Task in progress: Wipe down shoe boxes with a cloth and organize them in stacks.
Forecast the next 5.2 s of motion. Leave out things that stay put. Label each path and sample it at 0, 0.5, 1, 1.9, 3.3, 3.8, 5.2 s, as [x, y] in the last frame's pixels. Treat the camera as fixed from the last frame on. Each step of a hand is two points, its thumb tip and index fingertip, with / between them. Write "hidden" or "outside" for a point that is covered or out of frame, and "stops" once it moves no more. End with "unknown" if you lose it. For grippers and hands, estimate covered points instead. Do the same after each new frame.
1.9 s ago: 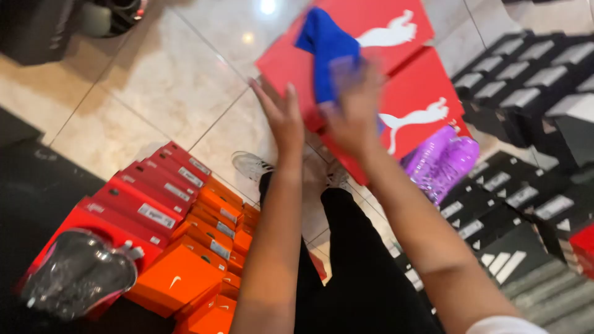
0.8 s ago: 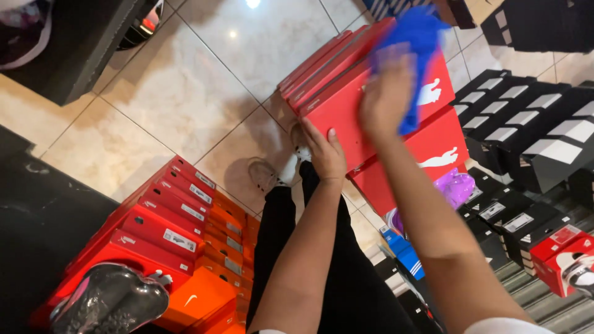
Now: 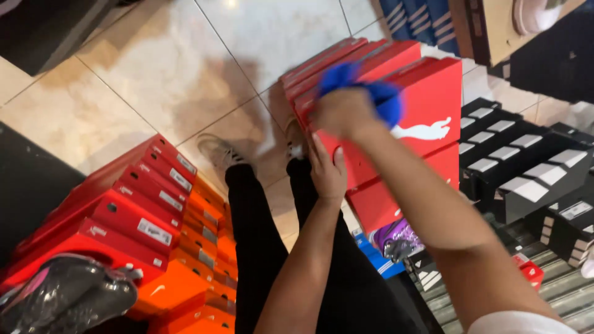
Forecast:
blue cloth: [364, 91] [425, 58] [402, 104] [418, 154] [453, 139] [539, 165] [580, 197]
red Puma shoe box: [390, 125] [390, 125] [390, 125] [390, 125] [410, 136] [421, 149] [401, 151]
left hand: [342, 148]/[315, 133] [334, 148]/[309, 137] [331, 149]/[306, 136] [389, 146]/[382, 118] [406, 145]/[393, 133] [403, 195]/[392, 170] [381, 225]/[382, 202]
right hand: [318, 117]/[331, 118] [377, 81]/[384, 36] [387, 142]/[377, 122] [391, 184]/[413, 166] [429, 158]/[438, 133] [576, 158]/outside [574, 200]/[566, 192]

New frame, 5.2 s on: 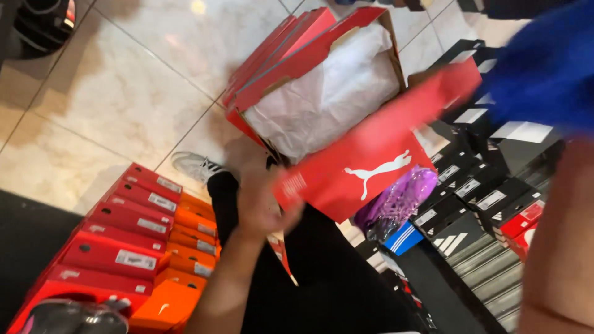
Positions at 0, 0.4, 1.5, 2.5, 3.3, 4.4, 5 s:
blue cloth: [548, 74] [409, 81] [185, 206] outside [43, 191] outside [92, 62]
red Puma shoe box: [329, 102] [309, 87] [126, 197] [11, 173] [66, 195] [73, 191] [73, 191]
left hand: [299, 196]/[282, 170] [244, 126]/[234, 110] outside outside [16, 225]/[22, 222] outside [80, 77]/[98, 70]
right hand: [540, 82]/[527, 75] [366, 57]/[366, 40] [142, 198]/[141, 164] outside [13, 207]/[26, 188] outside [101, 90]/[103, 49]

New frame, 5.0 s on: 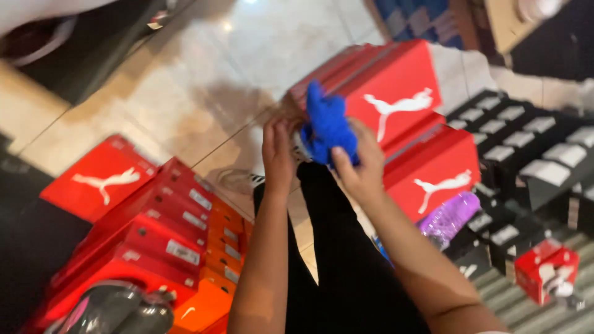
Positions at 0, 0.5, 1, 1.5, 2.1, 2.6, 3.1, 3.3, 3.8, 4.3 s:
blue cloth: [327, 128] [347, 114] [307, 100] [391, 42] [414, 110] [414, 70] [425, 97] [371, 140] [378, 210] [420, 92]
red Puma shoe box: [385, 97] [385, 97] [385, 97] [385, 97] [385, 97] [384, 113] [382, 99] [385, 90] [400, 92] [373, 106]
left hand: [283, 125]/[281, 117] [320, 128]/[303, 117] [315, 139]/[305, 132] [308, 134]/[303, 127] [327, 124]/[307, 120] [325, 141]/[310, 127] [319, 124]/[303, 116] [318, 121]/[301, 115] [342, 126]/[328, 113] [381, 176]/[380, 145]
right hand: [327, 149]/[338, 122] [359, 145]/[346, 127] [307, 140]/[308, 139] [401, 38]/[397, 29] [380, 120]/[407, 113] [419, 48]/[409, 47] [430, 98]/[421, 100] [388, 131]/[378, 129] [400, 187]/[389, 184] [454, 109]/[436, 92]

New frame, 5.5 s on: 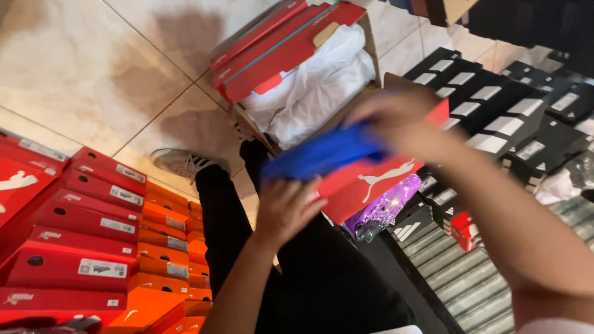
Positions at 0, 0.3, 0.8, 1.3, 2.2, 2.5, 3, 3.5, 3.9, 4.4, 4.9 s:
blue cloth: [325, 154] [425, 53] [367, 49] [241, 107] outside outside outside outside [59, 135] [262, 49] [287, 35]
red Puma shoe box: [316, 93] [308, 90] [291, 100] [173, 145] [4, 138] [26, 204] [48, 240] outside outside stops
left hand: [322, 196]/[315, 173] [250, 117]/[215, 100] [229, 144]/[195, 118] outside outside unknown
right hand: [379, 129]/[363, 121] [439, 51]/[441, 44] [346, 84]/[347, 61] [235, 164]/[233, 129] outside outside outside outside [103, 154]/[110, 118] [248, 73]/[276, 35] [278, 53]/[295, 28]

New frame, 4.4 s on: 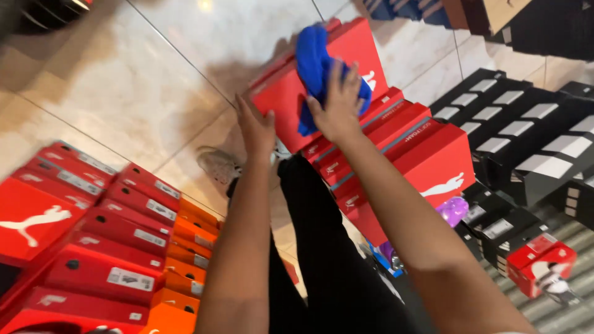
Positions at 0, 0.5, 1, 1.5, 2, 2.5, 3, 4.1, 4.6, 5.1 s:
blue cloth: [321, 74] [336, 64] [273, 55] [251, 89] [357, 75] [314, 111] [298, 129] [259, 125] [246, 104] [307, 130]
red Puma shoe box: [316, 88] [316, 88] [316, 88] [316, 88] [303, 84] [300, 71] [302, 70] [302, 85] [306, 92] [313, 93]
left hand: [270, 111]/[236, 93] [268, 111]/[242, 88] [264, 113]/[234, 100] [265, 114]/[258, 113] [262, 111]/[243, 105] [260, 106]/[242, 101] [263, 105]/[243, 102] [240, 110]/[238, 104] [232, 105]/[236, 103] [307, 138]/[308, 120]
right hand: [308, 96]/[334, 62] [328, 81]/[344, 57] [289, 51]/[299, 46] [271, 82]/[258, 71] [369, 33]/[372, 31] [304, 123]/[319, 118] [322, 109]/[310, 130] [294, 93]/[333, 42] [301, 97]/[283, 52] [345, 122]/[348, 115]

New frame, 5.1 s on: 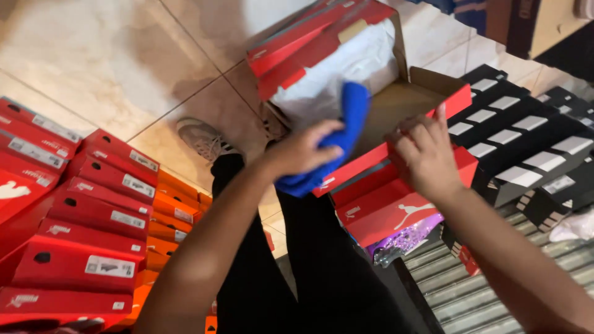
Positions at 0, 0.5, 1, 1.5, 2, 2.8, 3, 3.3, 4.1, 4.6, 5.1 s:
blue cloth: [339, 139] [377, 100] [364, 95] [270, 130] [155, 226] outside outside outside outside outside outside
red Puma shoe box: [348, 88] [361, 86] [372, 83] [323, 72] [249, 144] outside outside outside outside outside outside
left hand: [338, 151]/[341, 126] [380, 118]/[393, 101] [341, 101]/[349, 84] [278, 118]/[268, 103] [170, 195]/[117, 161] outside outside outside outside outside outside
right hand: [386, 139]/[391, 132] [396, 155]/[398, 151] [386, 129]/[382, 112] [359, 58]/[381, 36] [307, 117]/[333, 66] outside outside outside outside outside outside

